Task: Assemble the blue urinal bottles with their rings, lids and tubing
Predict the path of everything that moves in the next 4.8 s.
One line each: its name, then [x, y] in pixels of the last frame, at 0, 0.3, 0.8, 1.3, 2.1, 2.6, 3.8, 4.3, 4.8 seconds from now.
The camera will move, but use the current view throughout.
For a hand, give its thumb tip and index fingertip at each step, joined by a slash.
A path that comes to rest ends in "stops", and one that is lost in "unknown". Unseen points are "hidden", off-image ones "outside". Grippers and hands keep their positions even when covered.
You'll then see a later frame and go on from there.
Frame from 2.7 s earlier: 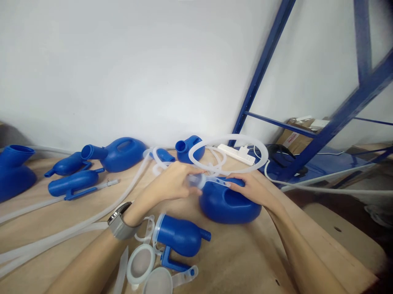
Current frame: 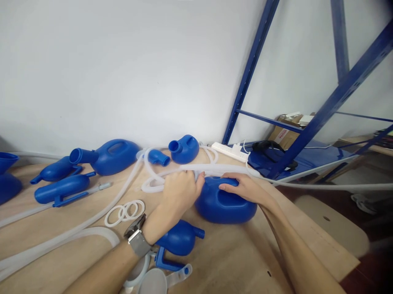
large blue urinal bottle: [225, 202] [225, 202] [225, 203] [225, 203] [225, 203] [224, 204] [213, 205] stops
translucent white tubing with screw cap: [212, 168] [220, 170] [223, 168] [224, 165] [225, 163] [222, 163] [216, 157] [215, 158] [216, 161]
left hand: [198, 176]/[191, 180] [201, 179]/[190, 173] [202, 188]/[199, 172] [198, 185]/[209, 180] [201, 184]/[207, 183] [205, 180]/[202, 176] [188, 171]/[179, 178] stops

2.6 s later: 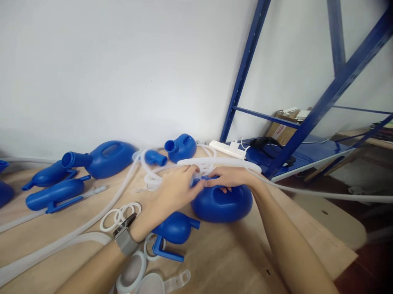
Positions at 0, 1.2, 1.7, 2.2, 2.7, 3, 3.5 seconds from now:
large blue urinal bottle: [221, 203] [210, 205] [209, 203] [209, 203] [208, 203] [209, 202] [222, 201]
translucent white tubing with screw cap: [218, 162] [212, 156] [211, 157] [212, 160] [213, 153] [207, 161] [171, 172]
left hand: [201, 180]/[198, 176] [183, 171]/[175, 178] [183, 172]/[175, 177] [182, 171]/[177, 177] [185, 176]/[184, 174] [157, 192]/[167, 172] [106, 132]/[103, 127]
right hand: [199, 185]/[211, 190] [184, 181]/[192, 188] [184, 181]/[195, 189] [185, 182]/[196, 189] [187, 182]/[202, 189] [188, 182]/[209, 184] [205, 186]/[221, 187]

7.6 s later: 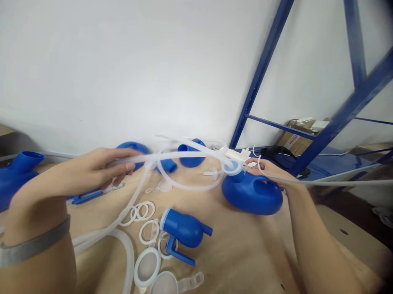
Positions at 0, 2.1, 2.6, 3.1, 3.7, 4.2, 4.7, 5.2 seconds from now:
large blue urinal bottle: [252, 194] [261, 190] stops
translucent white tubing with screw cap: [181, 154] [213, 157] [216, 158] [209, 157] [220, 160] stops
small blue urinal receiver with handle and lid: [184, 229] [184, 229] [188, 231] [186, 212] [129, 152] [136, 155] [139, 158] [149, 156]
left hand: [137, 164]/[137, 161] outside/[215, 278] [176, 257]/[188, 217] [174, 223]/[183, 201] [131, 164]/[127, 138] [138, 164]/[136, 139] [140, 169]/[141, 145] [145, 158]/[130, 115]
right hand: [245, 167]/[245, 166] [219, 147]/[208, 157] [220, 145]/[209, 159] [209, 147]/[203, 159] [192, 154]/[184, 149] [196, 151]/[186, 149] [193, 155]/[189, 163] [193, 156]/[188, 155]

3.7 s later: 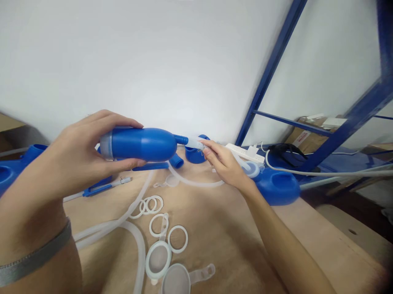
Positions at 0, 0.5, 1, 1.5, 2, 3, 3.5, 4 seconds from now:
translucent white tubing with screw cap: [233, 155] [233, 157] [235, 158] [235, 157] [236, 156] [243, 160] [250, 168] [258, 167]
small blue urinal receiver with handle and lid: [141, 145] [148, 148] [151, 151] [160, 150] [157, 160] [187, 147] [173, 150] [175, 150]
left hand: [145, 156]/[140, 130] [153, 157]/[149, 132] [155, 162]/[154, 138] [158, 151]/[141, 106] [156, 148]/[153, 152] [178, 160]/[189, 144] [183, 155]/[162, 132] [165, 132]/[169, 127]
right hand: [203, 149]/[194, 143] [208, 145]/[197, 143] [205, 149]/[200, 158] [206, 150]/[200, 149] [203, 154]/[196, 148] [211, 142]/[217, 160] [218, 135]/[223, 164] [228, 142]/[222, 168]

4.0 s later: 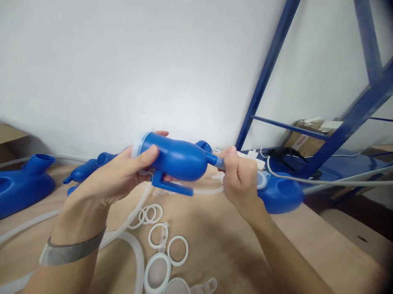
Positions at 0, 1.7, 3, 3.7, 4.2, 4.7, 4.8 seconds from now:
translucent white tubing with screw cap: [255, 174] [247, 174] [240, 164] [229, 160] [229, 158] [216, 157] [215, 161]
small blue urinal receiver with handle and lid: [174, 158] [175, 168] [178, 179] [176, 184] [150, 159] [131, 143] [130, 142]
left hand: [163, 143]/[167, 136] [187, 182]/[175, 152] [187, 190]/[171, 158] [184, 198]/[172, 167] [159, 170]/[140, 139] [138, 141]/[118, 131] [139, 141]/[118, 132]
right hand: [224, 149]/[220, 175] [215, 150]/[216, 174] [210, 156]/[217, 176] [206, 157]/[210, 177] [200, 147]/[193, 161] [181, 160]/[179, 160] [180, 154]/[175, 151]

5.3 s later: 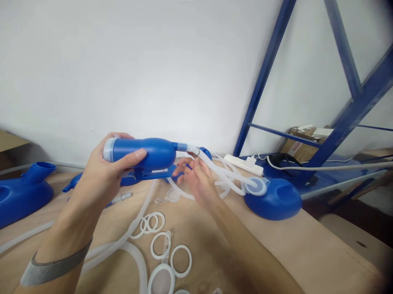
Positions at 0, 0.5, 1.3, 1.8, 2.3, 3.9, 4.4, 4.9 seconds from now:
large blue urinal bottle: [274, 198] [274, 198] [274, 198] [274, 198] [274, 198] [274, 198] [269, 200] [253, 206]
translucent white tubing with screw cap: [220, 172] [221, 173] [221, 174] [221, 174] [222, 173] [198, 141] [192, 120] [187, 102]
small blue urinal receiver with handle and lid: [143, 154] [148, 156] [151, 161] [151, 161] [151, 160] [97, 131] [89, 126] [83, 123]
left hand: [148, 149]/[132, 143] [152, 150]/[138, 145] [155, 158]/[139, 149] [156, 157]/[141, 149] [156, 157]/[140, 148] [89, 129]/[76, 131] unknown
right hand: [194, 155]/[183, 159] [196, 158]/[182, 160] [186, 163]/[180, 173] [184, 164]/[179, 182] [184, 163]/[179, 176] [216, 167]/[213, 151] [245, 183]/[238, 172] unknown

